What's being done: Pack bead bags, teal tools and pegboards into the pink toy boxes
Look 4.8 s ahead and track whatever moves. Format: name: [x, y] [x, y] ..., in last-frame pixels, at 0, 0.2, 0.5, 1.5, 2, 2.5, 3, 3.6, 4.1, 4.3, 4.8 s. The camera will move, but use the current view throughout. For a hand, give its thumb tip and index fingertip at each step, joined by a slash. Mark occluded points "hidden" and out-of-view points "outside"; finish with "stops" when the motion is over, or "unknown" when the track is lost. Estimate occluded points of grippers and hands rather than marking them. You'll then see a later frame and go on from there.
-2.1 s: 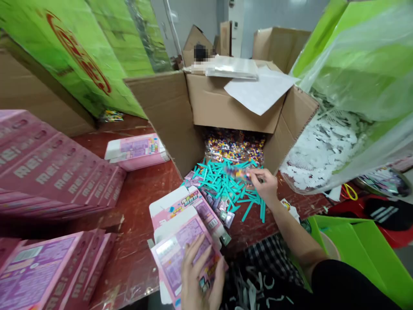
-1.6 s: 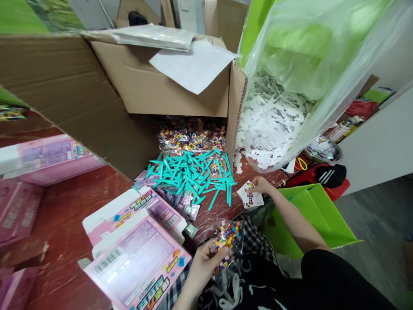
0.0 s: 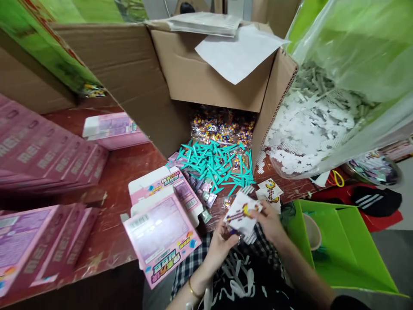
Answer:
pink toy box: [161, 239] [161, 239] [161, 239] [117, 266] [136, 271] [162, 302] [195, 281] [199, 290] [199, 293] [198, 295] [204, 284]
bag of colorful beads: [231, 231] hidden hidden hidden [197, 208] hidden hidden hidden hidden hidden hidden
printed pattern card: [243, 213] [227, 223] [225, 227] [202, 231] [207, 196] hidden hidden hidden hidden hidden hidden
white pegboard: [248, 231] [234, 239] [231, 250] [206, 243] [206, 213] [189, 236] hidden hidden hidden hidden hidden
teal plastic tool: hidden [233, 191] [230, 195] [216, 216] [216, 195] [197, 236] hidden hidden hidden hidden hidden
left hand: [237, 229]/[238, 215] [235, 230]/[235, 223] [231, 234]/[231, 225] [194, 245]/[171, 226] [169, 262]/[153, 250] [196, 265]/[187, 252] [192, 249]/[184, 235] [190, 242]/[190, 239] [199, 250]/[189, 229] [186, 250]/[185, 242] [202, 265]/[186, 239]
right hand: [254, 209]/[254, 204] [238, 192]/[238, 188] [238, 172]/[233, 170] [209, 225]/[214, 199] [206, 198]/[208, 182] [191, 248]/[193, 226] [218, 233]/[218, 221] [212, 235]/[210, 230] [217, 238]/[212, 232] [217, 241]/[211, 233] [223, 242]/[219, 236]

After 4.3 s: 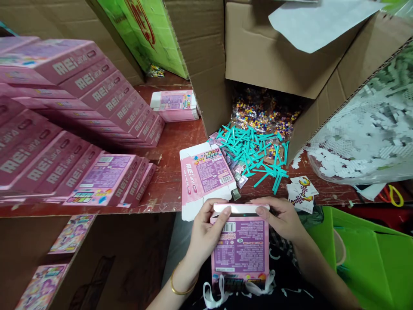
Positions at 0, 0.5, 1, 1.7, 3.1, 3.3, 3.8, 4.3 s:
pink toy box: [240, 247] [243, 242] [99, 179] [93, 174] stops
pink toy box: [206, 175] [206, 175] [206, 175] [203, 178] [255, 231] [256, 235] [261, 235] [291, 231]
left hand: [228, 209]/[226, 204] [240, 227]/[226, 202] [59, 189]/[52, 190] [181, 190]/[168, 175] [255, 204]/[245, 202] [257, 202]/[247, 195] [263, 207]/[255, 202] [260, 225]/[262, 207]
right hand: [256, 211]/[250, 203] [261, 214]/[257, 208] [245, 199]/[241, 198] [199, 159]/[199, 153] [268, 201]/[267, 204] [269, 204]/[268, 201] [276, 206]/[273, 204] [328, 240]/[320, 237]

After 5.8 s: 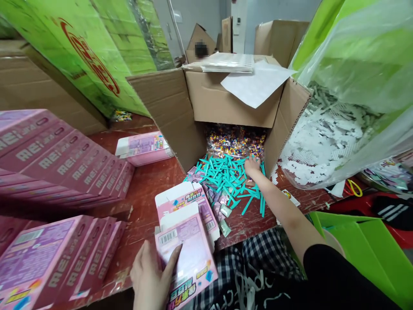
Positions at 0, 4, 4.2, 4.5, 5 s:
pink toy box: [186, 258] [221, 234] stops
bag of colorful beads: hidden [260, 255] [259, 251] [255, 250] [253, 236]
printed pattern card: hidden [289, 188] [287, 178] [283, 158] [296, 174]
left hand: [178, 246]/[155, 237] [271, 259]/[259, 240] [268, 255]/[259, 238] [261, 252]/[255, 241] [244, 230]/[248, 227]
right hand: [244, 164]/[242, 161] [290, 191]/[294, 197] unknown

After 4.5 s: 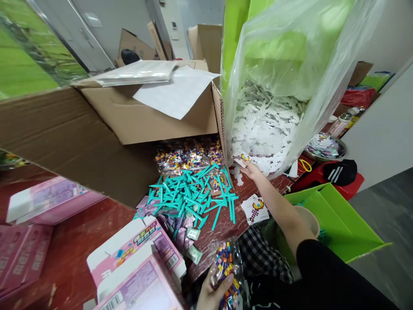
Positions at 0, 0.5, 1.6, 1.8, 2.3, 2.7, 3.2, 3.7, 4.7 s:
pink toy box: [139, 291] [139, 291] [139, 291] [139, 291] outside outside hidden outside outside
bag of colorful beads: [227, 271] [224, 256] [218, 286] [213, 291] [138, 276] [133, 305] outside hidden hidden
printed pattern card: [243, 160] [253, 174] [199, 263] [195, 266] [142, 253] [119, 285] hidden hidden hidden
white pegboard: hidden [254, 186] [221, 273] [219, 277] [155, 268] [107, 282] outside hidden hidden
teal plastic tool: hidden hidden [207, 251] [202, 248] [154, 248] [130, 264] outside hidden hidden
left hand: [231, 273]/[228, 260] [211, 255]/[219, 247] [208, 263]/[208, 249] [209, 268]/[207, 251] outside outside outside outside outside
right hand: [242, 160]/[241, 162] [250, 180]/[251, 177] [222, 266]/[209, 273] [224, 268]/[207, 278] [141, 251]/[148, 226] [116, 286]/[119, 267] outside outside/[172, 277] [192, 300]/[188, 285]

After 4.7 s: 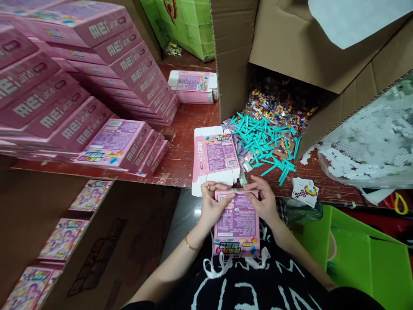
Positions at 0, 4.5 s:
pink toy box: [236, 222] [99, 133]
pink toy box: [216, 157] [245, 192]
left hand: [234, 194]/[220, 186] [242, 187]/[237, 184]
right hand: [246, 193]/[246, 184] [260, 201]/[255, 180]

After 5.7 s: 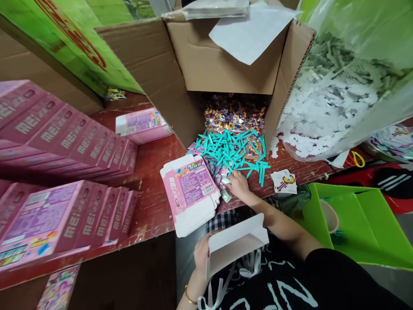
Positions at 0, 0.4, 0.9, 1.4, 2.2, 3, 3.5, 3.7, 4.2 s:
pink toy box: [236, 245] [230, 221] [185, 203] [186, 194] stops
small greenish packet: [226, 181] [239, 174] hidden hidden hidden hidden hidden hidden hidden
bag of colorful beads: hidden hidden [242, 126] [230, 200] [236, 209] [236, 208] [236, 205] [238, 197] [245, 210]
printed pattern card: [284, 181] [284, 181] [284, 181] [284, 181] [285, 178] [294, 134] [304, 130] [307, 128] [241, 194]
white pegboard: hidden hidden hidden hidden hidden hidden hidden [308, 140] [242, 214]
left hand: [221, 244]/[213, 244] [230, 224]/[223, 222] [174, 203]/[163, 199] [240, 207]/[236, 186] [244, 215]/[240, 206] [240, 211]/[237, 204] [235, 202]/[235, 197] [233, 193]/[236, 191] [243, 201]/[239, 194]
right hand: [226, 184]/[226, 181] [242, 173]/[240, 173] [239, 124]/[237, 125] [247, 199]/[235, 199] [285, 169]/[286, 171] [293, 132]/[292, 136] unknown

